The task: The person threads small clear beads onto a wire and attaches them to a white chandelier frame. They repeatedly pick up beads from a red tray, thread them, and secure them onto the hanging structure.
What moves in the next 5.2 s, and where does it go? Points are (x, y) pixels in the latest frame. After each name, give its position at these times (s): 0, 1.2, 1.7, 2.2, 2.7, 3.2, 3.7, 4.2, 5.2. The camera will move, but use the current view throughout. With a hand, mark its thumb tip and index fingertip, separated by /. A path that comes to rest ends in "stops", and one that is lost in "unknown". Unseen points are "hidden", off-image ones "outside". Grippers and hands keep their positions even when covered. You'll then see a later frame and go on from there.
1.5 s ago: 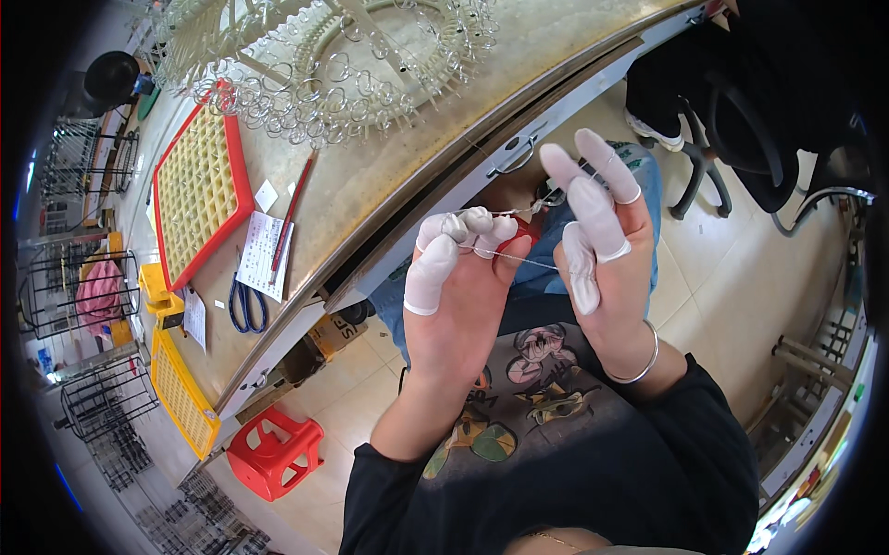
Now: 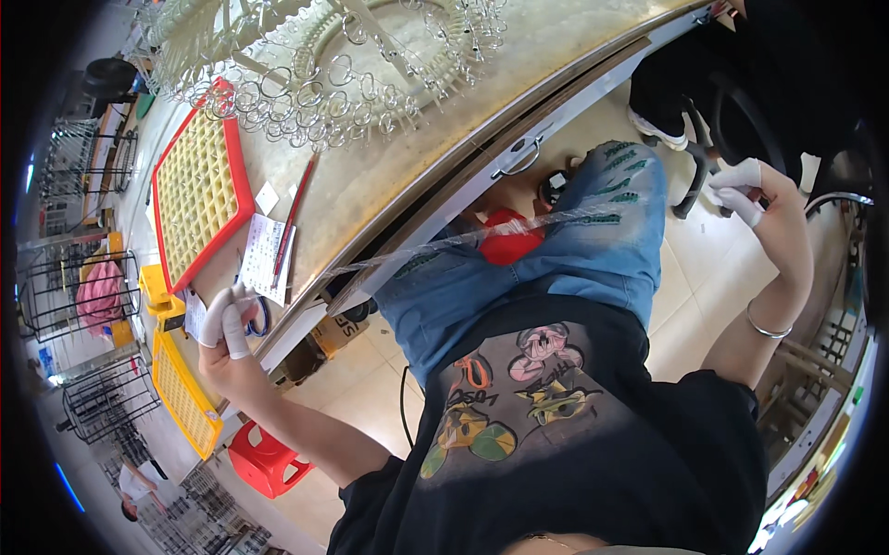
thin silver chain necklace: (493, 232) (456, 293) (468, 299) (487, 258) (494, 281) (495, 286) (461, 275) (448, 286) (450, 300)
left hand: (227, 310)/(226, 293) (449, 287)/(419, 234) (454, 311)/(446, 287) (456, 300)/(455, 273) (480, 286)/(477, 274) (478, 289)/(474, 277) (426, 286)/(422, 263) (412, 283)/(398, 268) (426, 300)/(415, 299)
right hand: (725, 195)/(720, 182) (476, 310)/(467, 277) (493, 301)/(495, 284) (519, 279)/(478, 224) (511, 284)/(494, 257) (509, 288)/(510, 288) (493, 266)/(491, 253) (476, 270)/(473, 261) (482, 286)/(480, 278)

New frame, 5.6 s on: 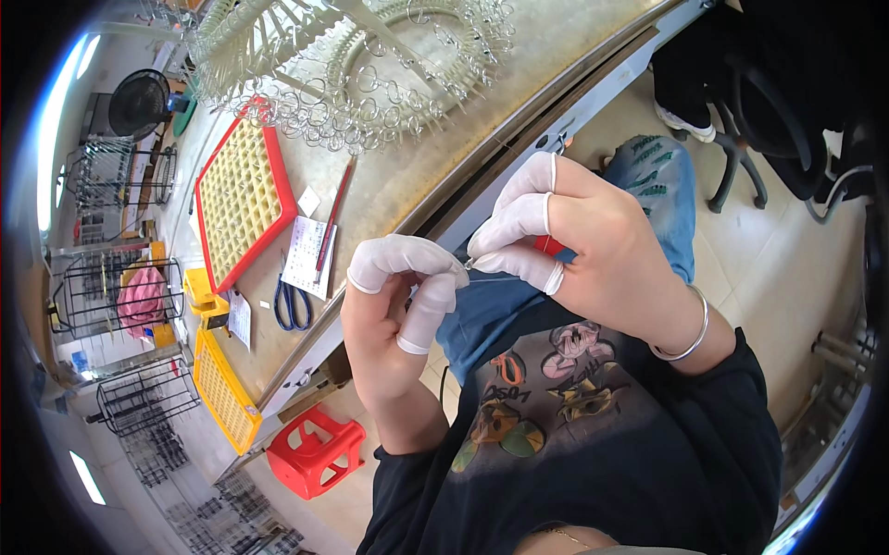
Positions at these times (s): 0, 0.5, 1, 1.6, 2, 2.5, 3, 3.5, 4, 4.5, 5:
thin silver chain necklace: (468, 265) (470, 242) (325, 212) hidden hidden outside outside outside outside (209, 16) (226, 24)
left hand: (443, 281)/(431, 262) (450, 259)/(435, 239) (192, 309)/(182, 304) (296, 100)/(290, 96) (322, 23)/(316, 27) (316, 79)/(307, 82) (293, 81)/(284, 85) (283, 99)/(271, 104) (277, 93)/(261, 101) (236, 118)/(226, 121) (253, 106)/(246, 102)
right hand: (503, 253)/(498, 242) (507, 241)/(502, 218) (539, 119)/(537, 103) unknown

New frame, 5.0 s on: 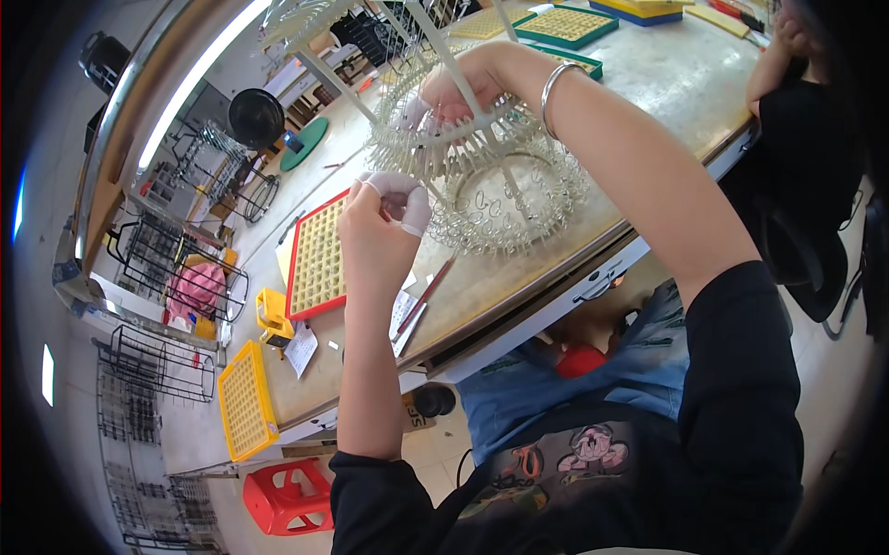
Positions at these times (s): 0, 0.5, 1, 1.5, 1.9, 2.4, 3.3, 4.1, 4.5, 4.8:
thin silver chain necklace: hidden hidden hidden hidden hidden hidden hidden hidden (317, 281) (269, 240)
left hand: (420, 197)/(414, 191) (412, 196)/(406, 190) (411, 190)/(403, 184) (414, 277)/(411, 269) (433, 300)/(432, 291) (437, 300)/(437, 290) (447, 294)/(441, 284) (328, 291)/(322, 286) (315, 280)/(312, 280) (247, 244)/(248, 244)
right hand: (409, 125)/(423, 140) (400, 126)/(424, 138) (401, 126)/(427, 125) (446, 32)/(443, 38) outside (467, 13)/(457, 17) (510, 104)/(506, 91) (500, 108)/(505, 92) (540, 71)/(530, 54) (621, 132)/(594, 114)

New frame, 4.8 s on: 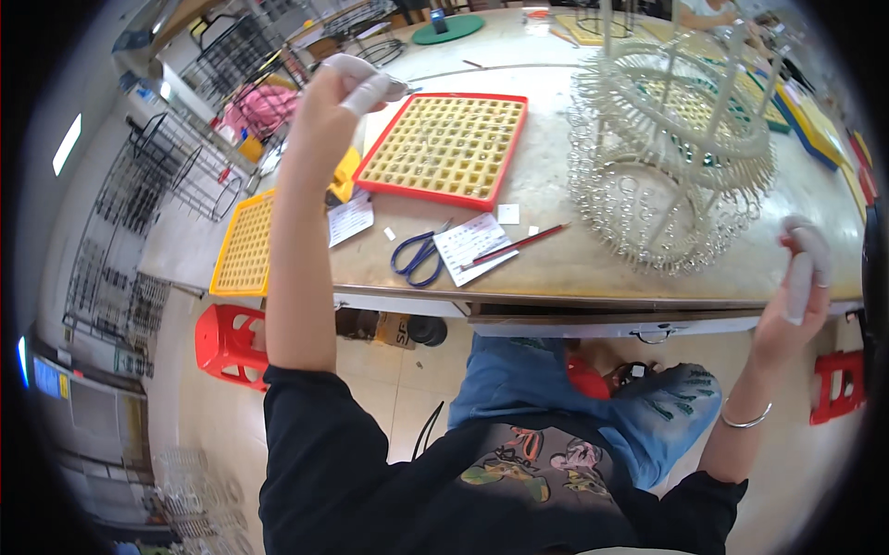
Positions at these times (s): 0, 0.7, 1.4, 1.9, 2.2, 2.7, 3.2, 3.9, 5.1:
thin silver chain necklace: (411, 92) (609, 354) (571, 386) (592, 368) (586, 366) (587, 355) (624, 355) (612, 319) (611, 323)
left hand: (385, 80)/(382, 82) (595, 354)/(590, 340) (563, 383)/(563, 367) (574, 364)/(578, 339) (575, 356)/(575, 339) (523, 318)/(509, 300) (524, 356)/(539, 337) (471, 285)/(490, 275) (437, 277)/(440, 267)
right hand: (799, 254)/(793, 224) (625, 370)/(620, 361) (583, 390)/(576, 392) (610, 384)/(597, 403) (602, 388)/(594, 378) (657, 384)/(640, 364) (715, 350)/(726, 328) (751, 368)/(753, 342) (765, 388)/(773, 358)

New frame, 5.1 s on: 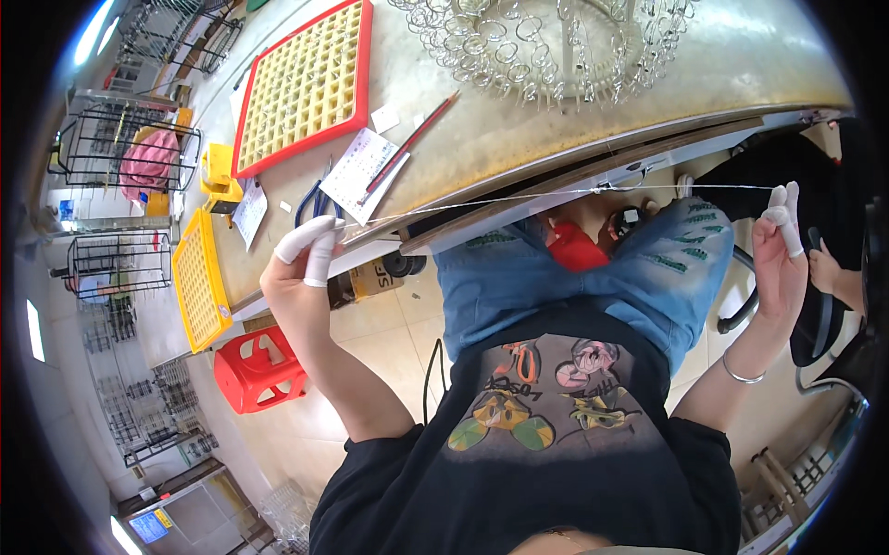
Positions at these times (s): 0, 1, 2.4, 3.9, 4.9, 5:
thin silver chain necklace: (556, 193) (541, 263) (597, 256) stops
left hand: (329, 234)/(326, 221) (504, 265)/(507, 223) (584, 278)/(581, 259) (562, 256)/(564, 245) (572, 260)/(576, 247) (576, 259)/(579, 244)
right hand: (787, 223)/(785, 182) (620, 274)/(604, 244) (609, 256)/(603, 258) (612, 270)/(609, 195) (610, 277)/(602, 206) (613, 276)/(604, 205)

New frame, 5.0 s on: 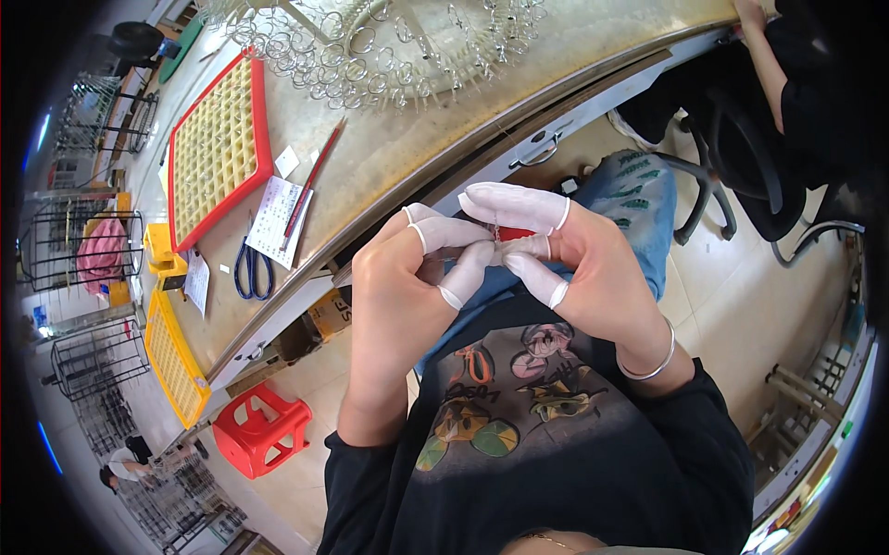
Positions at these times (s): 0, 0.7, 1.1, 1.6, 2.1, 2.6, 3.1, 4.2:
thin silver chain necklace: (496, 240) (519, 251) (530, 242) (513, 261) (472, 247) (509, 192) (385, 52) hidden
left hand: (477, 252)/(475, 236) (477, 248)/(487, 220) (504, 241)/(515, 221) (484, 300)/(514, 275) (337, 303)/(321, 296) (303, 276)/(254, 259) (279, 241)/(276, 216) outside
right hand: (518, 258)/(484, 190) (535, 254)/(518, 208) (537, 262)/(534, 247) (541, 265)/(537, 249) (664, 185)/(649, 194) (732, 21)/(727, 26) outside unknown

